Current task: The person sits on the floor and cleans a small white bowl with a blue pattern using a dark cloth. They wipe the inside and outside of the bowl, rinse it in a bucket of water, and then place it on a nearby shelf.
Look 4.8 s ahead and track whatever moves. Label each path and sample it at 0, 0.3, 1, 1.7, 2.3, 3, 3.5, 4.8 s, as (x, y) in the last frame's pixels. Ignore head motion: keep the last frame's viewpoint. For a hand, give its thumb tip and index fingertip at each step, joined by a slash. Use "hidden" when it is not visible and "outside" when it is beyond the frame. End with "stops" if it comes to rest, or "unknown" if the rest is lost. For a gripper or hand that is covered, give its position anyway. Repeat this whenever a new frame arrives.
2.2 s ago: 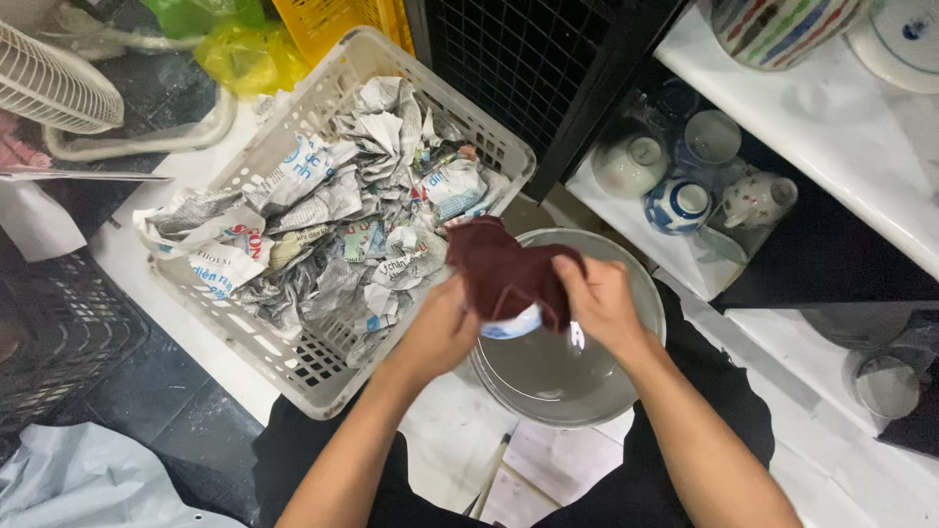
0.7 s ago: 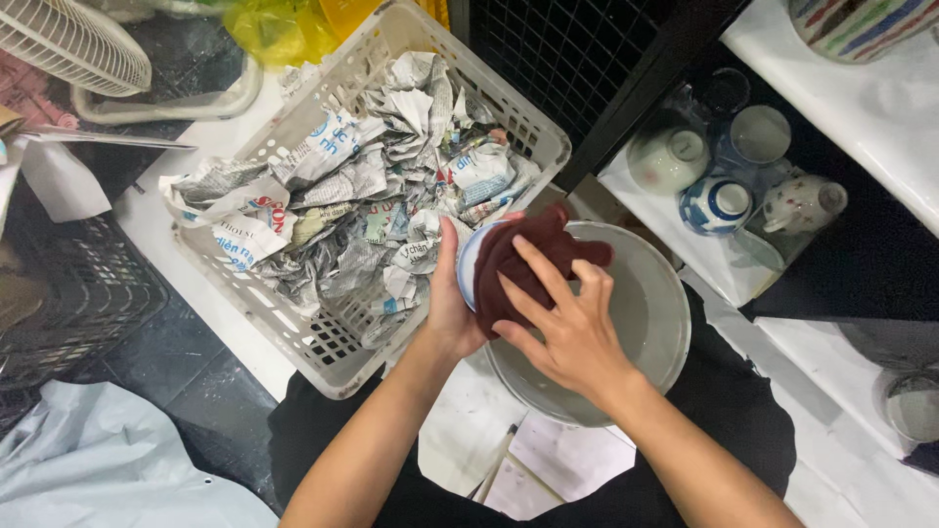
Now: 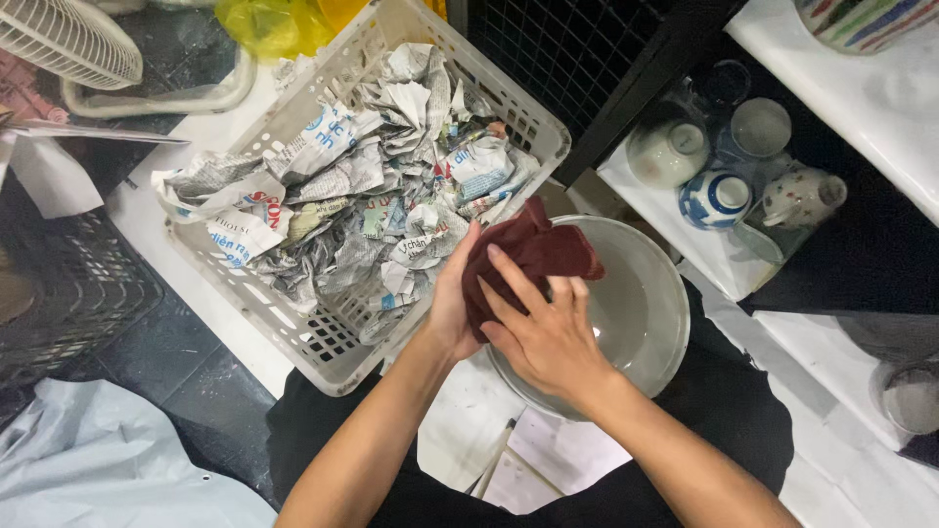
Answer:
small white bowl with blue pattern: (509, 279) (514, 284) (500, 267) (513, 278) (516, 276) (531, 286) (524, 291) (523, 286)
dark maroon cloth: (525, 264) (547, 253) (543, 266) (511, 307) (502, 305) (522, 285) (539, 269) (514, 300)
left hand: (468, 225)/(525, 228) (479, 228)/(532, 215) (455, 214)/(511, 203) (482, 228)/(541, 230) (488, 227)/(544, 227) (505, 236)/(560, 237) (495, 233)/(556, 235) (490, 230)/(549, 243)
right hand: (486, 327)/(483, 285) (512, 289)/(517, 252) (521, 296)/(520, 261) (495, 325)/(494, 302) (496, 326)/(504, 304) (514, 303)/(514, 285) (532, 267)/(542, 258) (500, 303)/(512, 296)

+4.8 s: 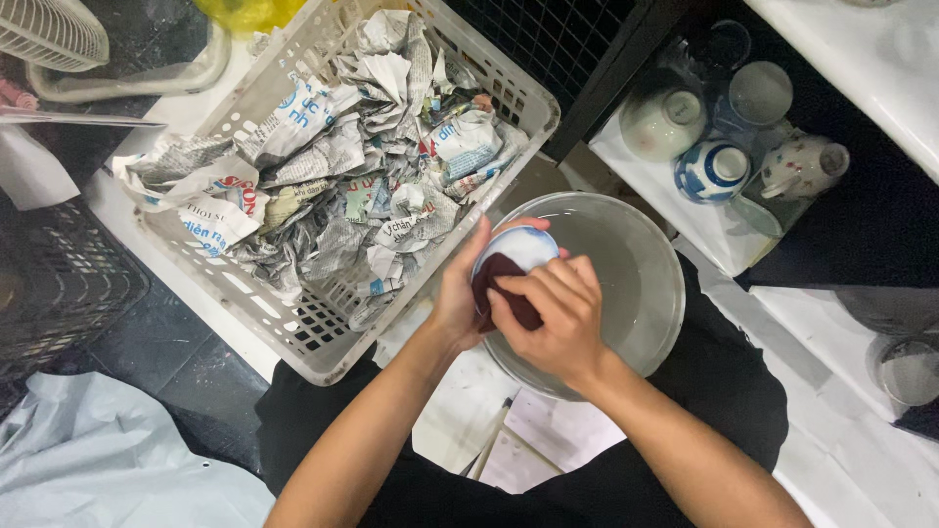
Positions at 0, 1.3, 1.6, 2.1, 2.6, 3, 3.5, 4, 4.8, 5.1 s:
small white bowl with blue pattern: (516, 273) (497, 262) (510, 271) (523, 277) (517, 275) (503, 270) (517, 280) stops
dark maroon cloth: (506, 289) (524, 270) (537, 259) (527, 266) (503, 303) (516, 297) (535, 262) (519, 269) (518, 266) (510, 276)
left hand: (479, 215)/(544, 226) (469, 209)/(526, 205) (491, 217)/(545, 214) (502, 222)/(552, 218) (500, 221)/(553, 228) (483, 217)/(536, 220) (502, 228)/(552, 230) stops
right hand: (492, 292)/(504, 286) (516, 277)/(520, 267) (529, 251)/(542, 243) (514, 261)/(525, 248) (494, 313)/(493, 297) (511, 311)/(516, 298) (526, 254)/(538, 246) (507, 263)/(517, 254) (507, 262)/(517, 254) (502, 278)/(512, 265)

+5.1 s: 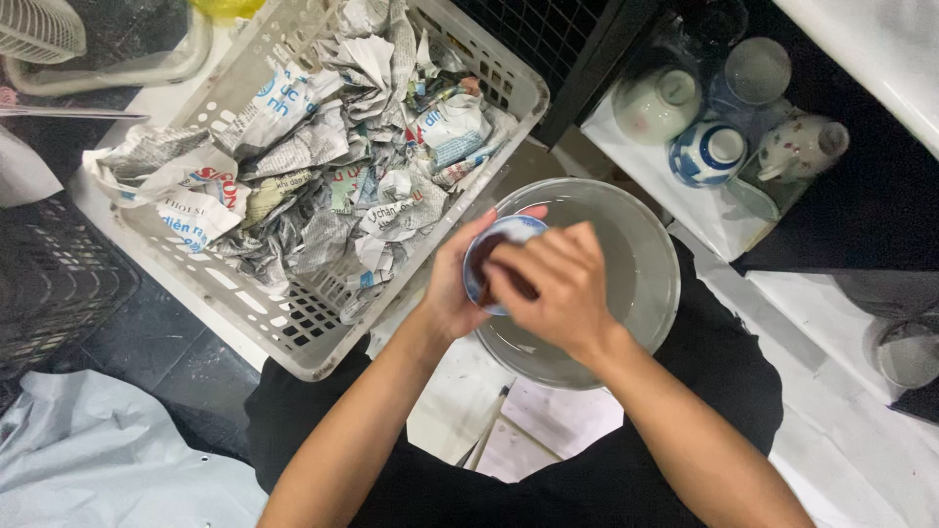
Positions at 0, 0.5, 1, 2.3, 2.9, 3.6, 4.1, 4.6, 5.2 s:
small white bowl with blue pattern: (508, 264) (502, 262) (507, 262) (479, 245) (485, 253) (514, 257) (593, 341) (595, 249) (552, 221)
dark maroon cloth: (499, 265) (490, 291) (521, 241) (574, 178) (542, 210) (543, 225) (557, 291) (515, 226) (555, 232)
left hand: (488, 210)/(542, 213) (475, 203)/(531, 209) (487, 206)/(538, 206) (435, 214)/(495, 173) (450, 223)/(505, 186) (450, 206)/(501, 184) (517, 297)/(535, 243) (431, 205)/(465, 168) (491, 243)/(502, 227)
right hand: (490, 267)/(500, 254) (481, 300)/(486, 284) (512, 234)/(524, 228) (618, 185)/(600, 158) (618, 176)/(549, 174) (543, 237)/(526, 238) (600, 295)/(560, 278) (618, 212)/(597, 203) (591, 194)/(580, 190)

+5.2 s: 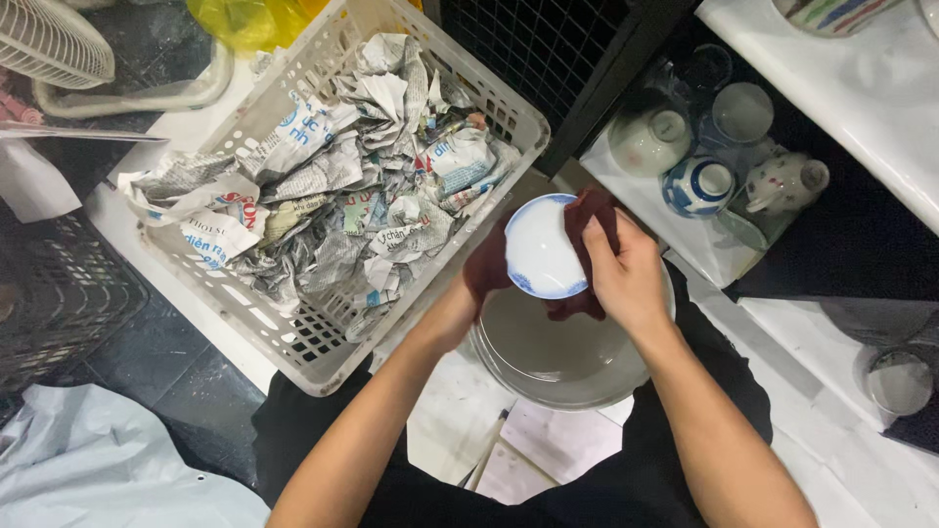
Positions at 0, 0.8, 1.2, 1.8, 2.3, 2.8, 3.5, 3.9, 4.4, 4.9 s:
small white bowl with blue pattern: (552, 246) (567, 235) (561, 234) (538, 279) (503, 242) (516, 258) (516, 243) (511, 253) (509, 235) (500, 235)
dark maroon cloth: (555, 257) (533, 254) (555, 251) (544, 276) (512, 259) (522, 272) (519, 256) (512, 265) (515, 251) (509, 254)
left hand: (495, 266)/(505, 252) (469, 243)/(490, 240) (500, 265)/(506, 239) (504, 282)/(515, 255) (489, 264)/(476, 232) (488, 268)/(489, 228) (508, 270)/(488, 217) (482, 258)/(484, 227) (496, 266)/(477, 208) (468, 250)/(473, 237)
right hand: (588, 222)/(578, 218) (607, 214)/(587, 208) (594, 218)/(588, 205) (549, 255)/(539, 247) (539, 242)/(537, 219) (539, 237)/(527, 231) (550, 229)/(543, 206) (543, 232)/(532, 232) (537, 243)/(535, 208) (550, 228)/(534, 227)

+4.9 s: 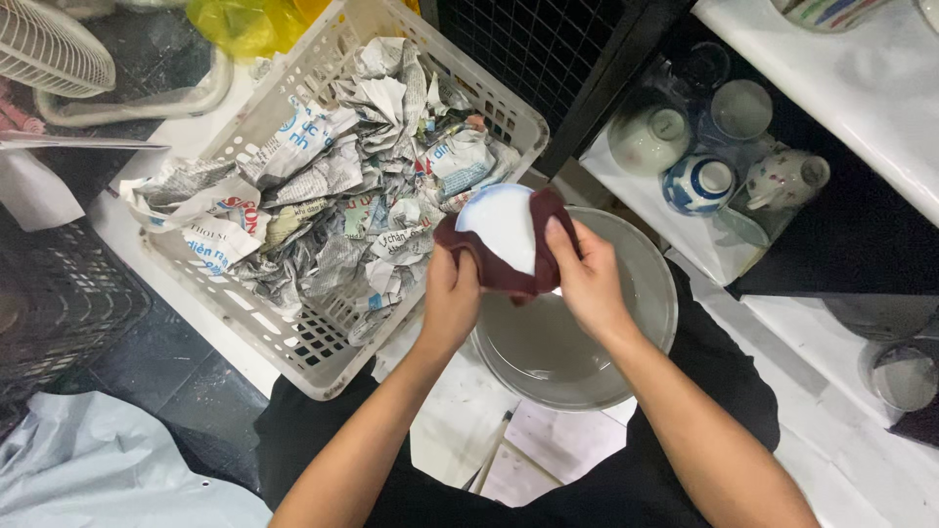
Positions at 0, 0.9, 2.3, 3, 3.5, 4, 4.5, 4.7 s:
small white bowl with blue pattern: (500, 233) (507, 251) (500, 233) (502, 259) (495, 250) (503, 238) (501, 243) (496, 256)
left hand: (468, 249)/(472, 236) (473, 252)/(485, 243) (482, 256)/(469, 202) (487, 260)/(487, 240) (487, 252)/(482, 224) (477, 248)/(488, 255) (502, 271)/(482, 212) (496, 262)/(490, 233)
right hand: (550, 225)/(533, 225) (545, 227)/(526, 228) (532, 242)/(524, 212) (533, 232)/(527, 240) (533, 240)/(511, 240) (557, 222)/(527, 231) (523, 247)/(526, 226) (520, 246)/(529, 244)

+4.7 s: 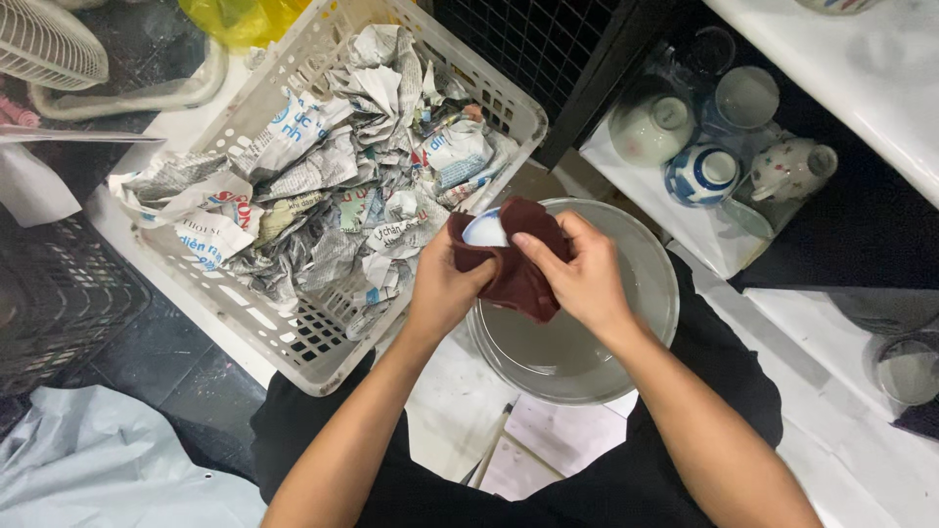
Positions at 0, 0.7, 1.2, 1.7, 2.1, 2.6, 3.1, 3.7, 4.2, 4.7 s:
small white bowl with blue pattern: (497, 249) (509, 250) (502, 229) (505, 274) (499, 236) (510, 278) (501, 232) (501, 246) (538, 239) (493, 257)
dark maroon cloth: (509, 263) (520, 259) (513, 247) (521, 283) (507, 254) (529, 285) (512, 255) (512, 261) (554, 229) (547, 246)
left hand: (497, 256)/(492, 226) (505, 267)/(496, 224) (485, 251)/(482, 222) (494, 279)/(496, 248) (471, 253)/(474, 221) (490, 283)/(502, 244) (482, 255)/(482, 216) (479, 258)/(488, 239) (448, 219)/(473, 208) (480, 237)/(515, 208)
right hand: (522, 240)/(531, 237) (530, 232)/(534, 225) (540, 231)/(530, 211) (525, 249)/(519, 243) (540, 229)/(527, 211) (522, 256)/(515, 248) (545, 223)/(531, 213) (538, 221)/(537, 233) (579, 204)/(565, 196) (547, 231)/(543, 221)

